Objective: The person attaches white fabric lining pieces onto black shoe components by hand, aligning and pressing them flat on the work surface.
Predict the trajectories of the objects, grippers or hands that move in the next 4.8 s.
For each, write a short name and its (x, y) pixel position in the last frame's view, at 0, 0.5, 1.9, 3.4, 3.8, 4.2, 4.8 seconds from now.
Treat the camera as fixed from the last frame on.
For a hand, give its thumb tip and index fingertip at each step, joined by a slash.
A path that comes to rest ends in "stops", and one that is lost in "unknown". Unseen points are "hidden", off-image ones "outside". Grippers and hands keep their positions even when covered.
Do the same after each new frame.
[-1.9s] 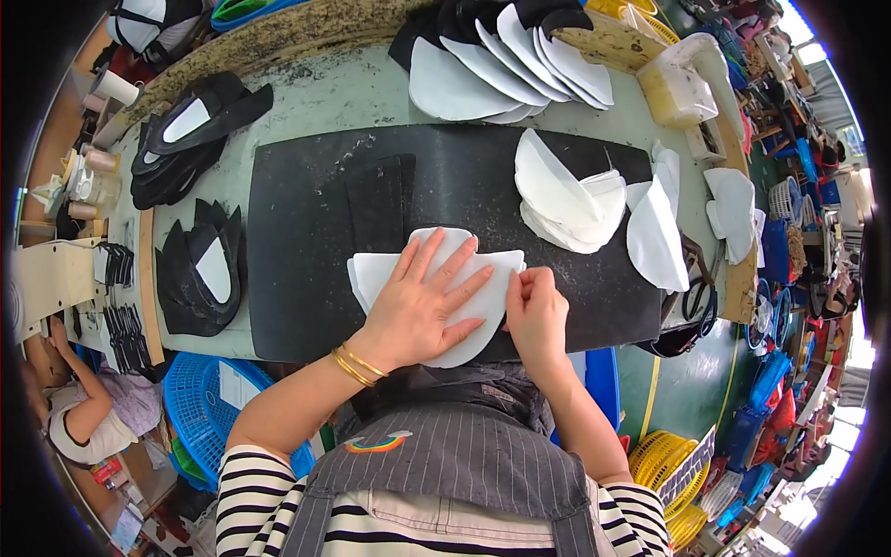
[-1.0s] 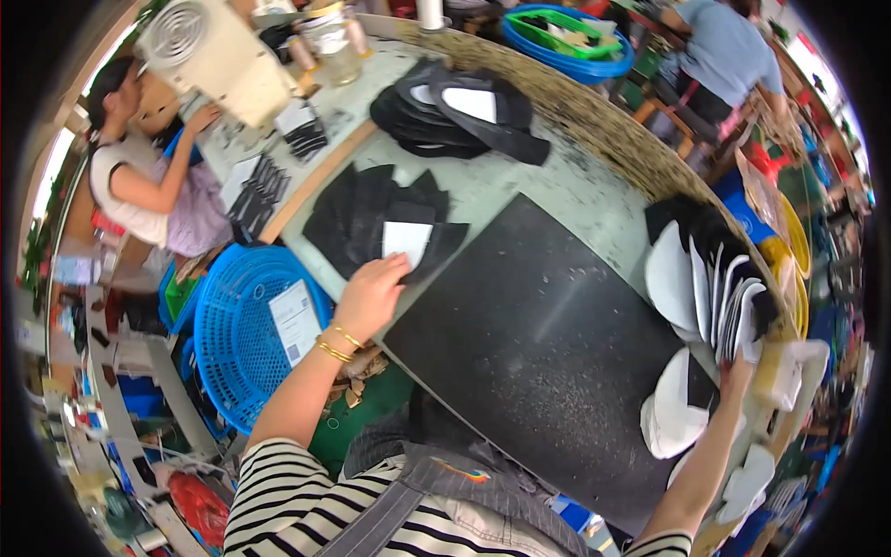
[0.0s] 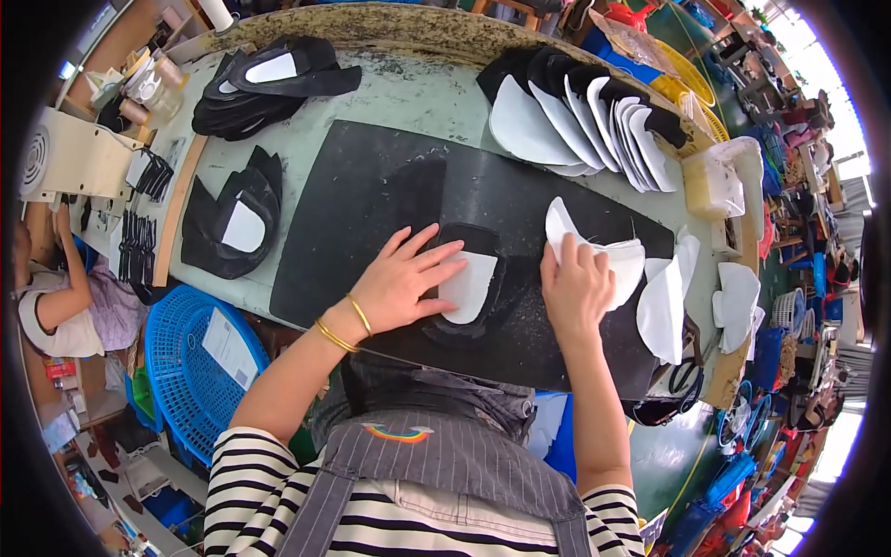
small translucent half-moon piece: (565, 233) (568, 265) (531, 288) (466, 318) (461, 307) (448, 314) (443, 317)
large white tabbed lining: (660, 311) (660, 311) (660, 311) (660, 311) (660, 311) (660, 301) (569, 304)
left hand: (449, 307)/(459, 260) (550, 289)/(557, 275) (526, 304)/(528, 302) (432, 323)/(425, 293) (485, 352)/(505, 324) (480, 360)/(495, 333) (570, 340)/(580, 339)
right hand: (555, 250)/(566, 251) (549, 307)/(553, 293) (523, 318)/(522, 309) (486, 333)/(503, 312) (587, 284)/(602, 256) (647, 330)/(652, 324) (589, 351)/(602, 337)

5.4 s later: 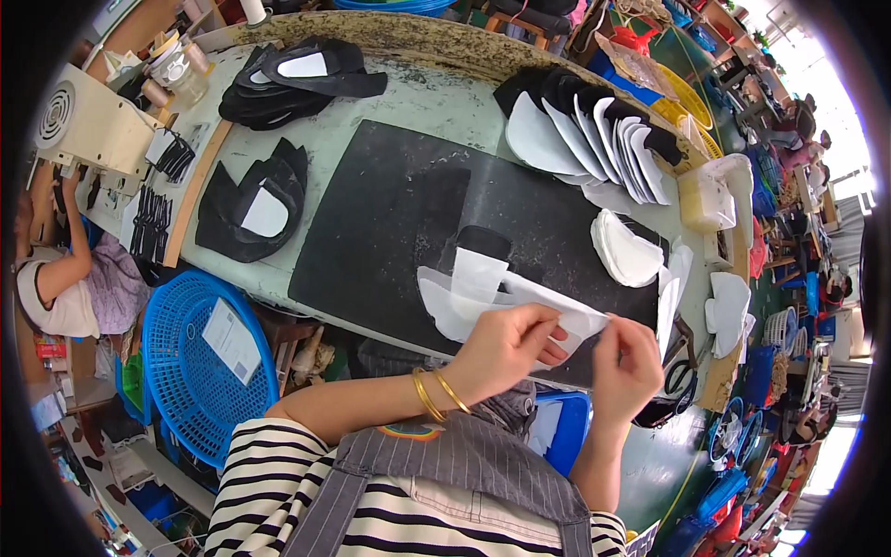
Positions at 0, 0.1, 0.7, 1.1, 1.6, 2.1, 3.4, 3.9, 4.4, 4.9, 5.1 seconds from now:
large white tabbed lining: (557, 313) (545, 300) (538, 379) (583, 356) (535, 314) (477, 288) (473, 291) (471, 291) (476, 297) (470, 289) (478, 290)
left hand: (556, 328)/(561, 324) (562, 333)/(557, 339) (542, 348)/(533, 364) (515, 398)/(515, 361) (467, 335)/(467, 336) (435, 256)/(428, 256) (465, 248)/(460, 228) (462, 243)/(459, 225) (477, 284)/(499, 260) (471, 349)/(498, 314) (437, 300)/(449, 281)
right hand: (600, 335)/(608, 323) (584, 341)/(589, 331) (602, 427)/(603, 436) (595, 370)/(593, 329) (564, 310)/(567, 284) (511, 296)/(521, 285) (496, 301)/(510, 298) (495, 300)/(509, 298) (517, 303)/(529, 309) (524, 303)/(539, 309) (541, 308)/(555, 308)

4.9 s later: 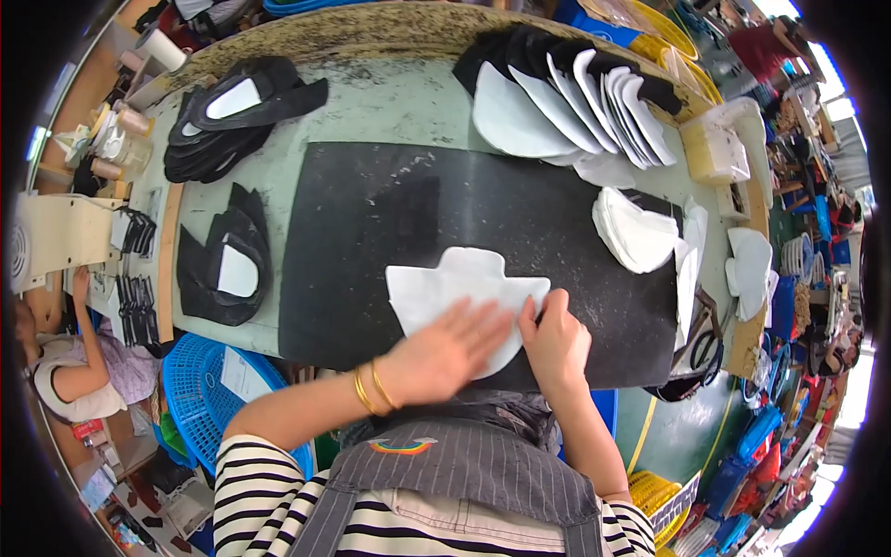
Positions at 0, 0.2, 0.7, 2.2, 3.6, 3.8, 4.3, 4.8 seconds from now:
small translucent half-moon piece: hidden hidden hidden (619, 235) (659, 281) (646, 244) (573, 273) (543, 304)
white half-moon piece: hidden hidden hidden hidden (714, 272) (754, 295) (641, 243) hidden
left hand: (478, 370)/(500, 330) (431, 331)/(439, 311) (436, 305)/(449, 277) (597, 314)/(603, 296) (611, 277)/(618, 280) (598, 233)/(602, 242) (529, 284)/(539, 292) (538, 333)/(545, 322)
right hand: (528, 308)/(547, 312) (547, 316)/(563, 314) (478, 291)/(473, 266) (627, 277)/(631, 264) (731, 279)/(723, 271) (768, 315)/(766, 306) (631, 290)/(636, 281) (556, 340)/(560, 318)

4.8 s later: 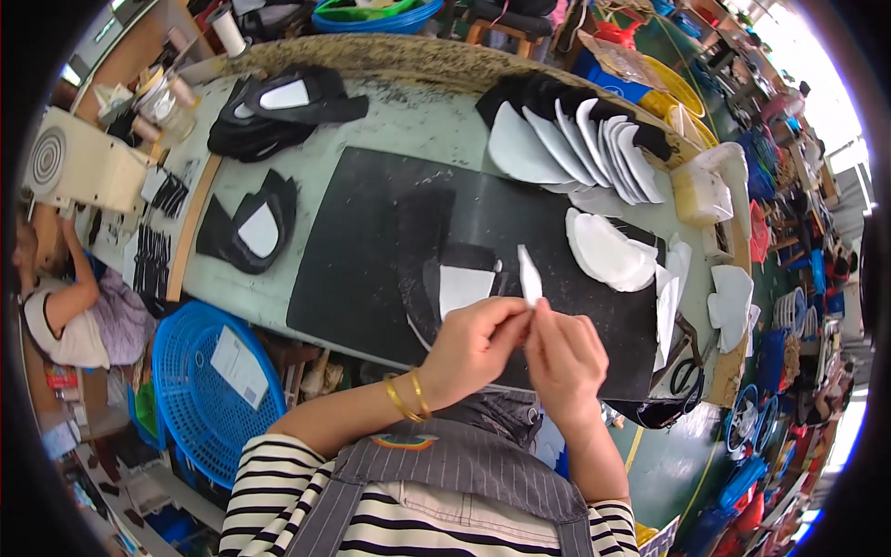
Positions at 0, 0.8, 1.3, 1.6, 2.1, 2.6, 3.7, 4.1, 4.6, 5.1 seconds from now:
small translucent half-moon piece: (529, 278) (505, 361) (524, 331) (497, 315) (469, 331) (458, 328) (439, 322) stops
large white tabbed lining: (665, 313) (665, 313) (665, 313) (665, 313) (665, 313) (666, 308) (526, 256) (509, 280) (499, 315) (495, 310)
left hand: (524, 316)/(532, 309) (470, 329)/(476, 336) (514, 401)/(496, 389) (459, 309)/(466, 299) (431, 316)/(429, 292) (474, 390)/(484, 334) (540, 304)/(537, 295) (541, 319)/(542, 311) (538, 339)/(546, 343) (533, 344)/(541, 344)
right hand: (541, 326)/(544, 301) (656, 404)/(647, 404) (543, 372)/(537, 350) (512, 327)/(512, 315) (483, 337)/(490, 328) (648, 335)/(665, 325) (550, 347)/(565, 335) (550, 328)/(554, 314) (559, 343)/(559, 328) (568, 342)/(570, 329)

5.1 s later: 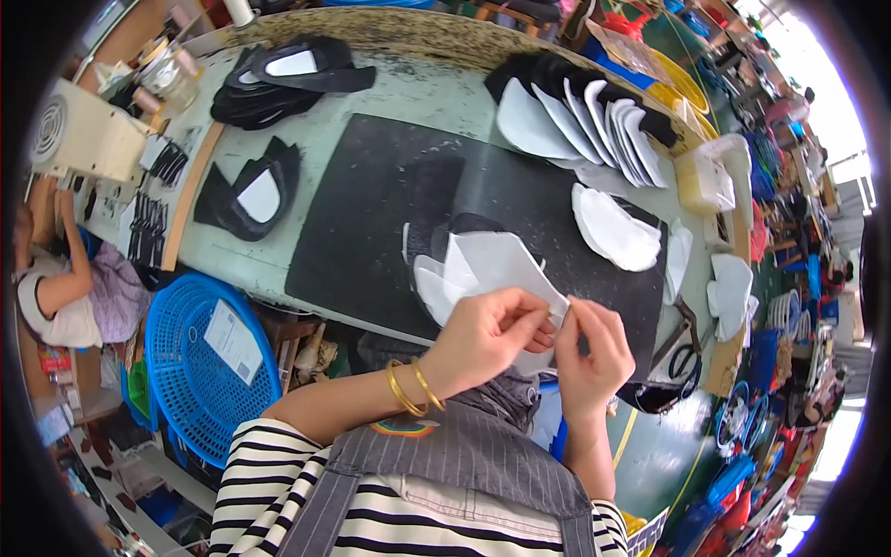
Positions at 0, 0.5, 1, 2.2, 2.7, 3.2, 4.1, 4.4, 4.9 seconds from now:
large white tabbed lining: (504, 276) (524, 301) (544, 331) (468, 277) (466, 278) (471, 276) (457, 273) (410, 282) (410, 282)
black shoe upper with white patch: (258, 196) (258, 196) (258, 196) (258, 196) (258, 196) (258, 196) (260, 184) (466, 251) (473, 257)
small translucent half-moon piece: hidden hidden hidden hidden hidden hidden hidden (608, 217) (568, 221)
left hand: (540, 315)/(547, 316) (545, 334)/(535, 330) (539, 391)/(545, 376) (423, 256)/(407, 267) (424, 248)/(421, 230) (487, 304)/(495, 245) (253, 214)/(247, 211) (442, 302)/(469, 277) (538, 262)/(539, 252)
right hand: (574, 315)/(577, 301) (576, 316)/(574, 321) (596, 415)/(601, 399) (506, 290)/(518, 279) (499, 292)/(512, 282) (533, 294)/(536, 299) (540, 284)/(545, 286) (610, 233)/(611, 231) (552, 275)/(556, 242)

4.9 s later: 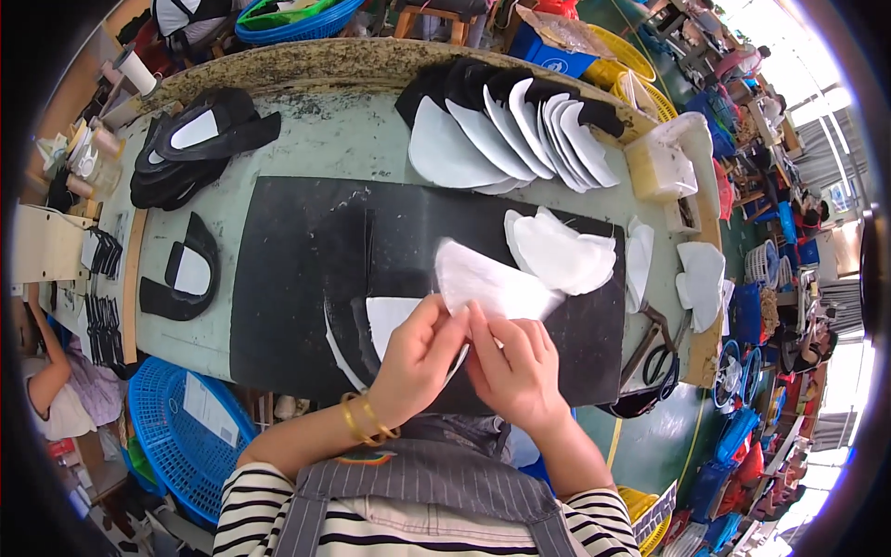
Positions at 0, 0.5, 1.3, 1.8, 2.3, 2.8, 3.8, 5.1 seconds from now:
small translucent half-moon piece: (490, 285) (460, 335) (364, 389) (418, 357) (412, 367) (409, 371) (412, 382) (412, 382)
thin white lining scraps: (638, 262) (638, 262) (638, 262) (638, 262) (638, 262) (639, 262) (597, 420) (714, 331)
left hand: (466, 329)/(469, 312) (457, 367)/(465, 353) (357, 370)/(355, 370) (378, 356)/(380, 341) (388, 361)/(382, 334) (421, 427)/(425, 379) (566, 468)/(598, 434) (525, 364)/(533, 363)
right hand: (487, 334)/(485, 301) (479, 365)/(473, 354) (564, 449)/(571, 440) (459, 346)/(459, 333) (437, 364)/(442, 349) (638, 283)/(647, 273) (681, 372)/(693, 364) (663, 367)/(670, 359)

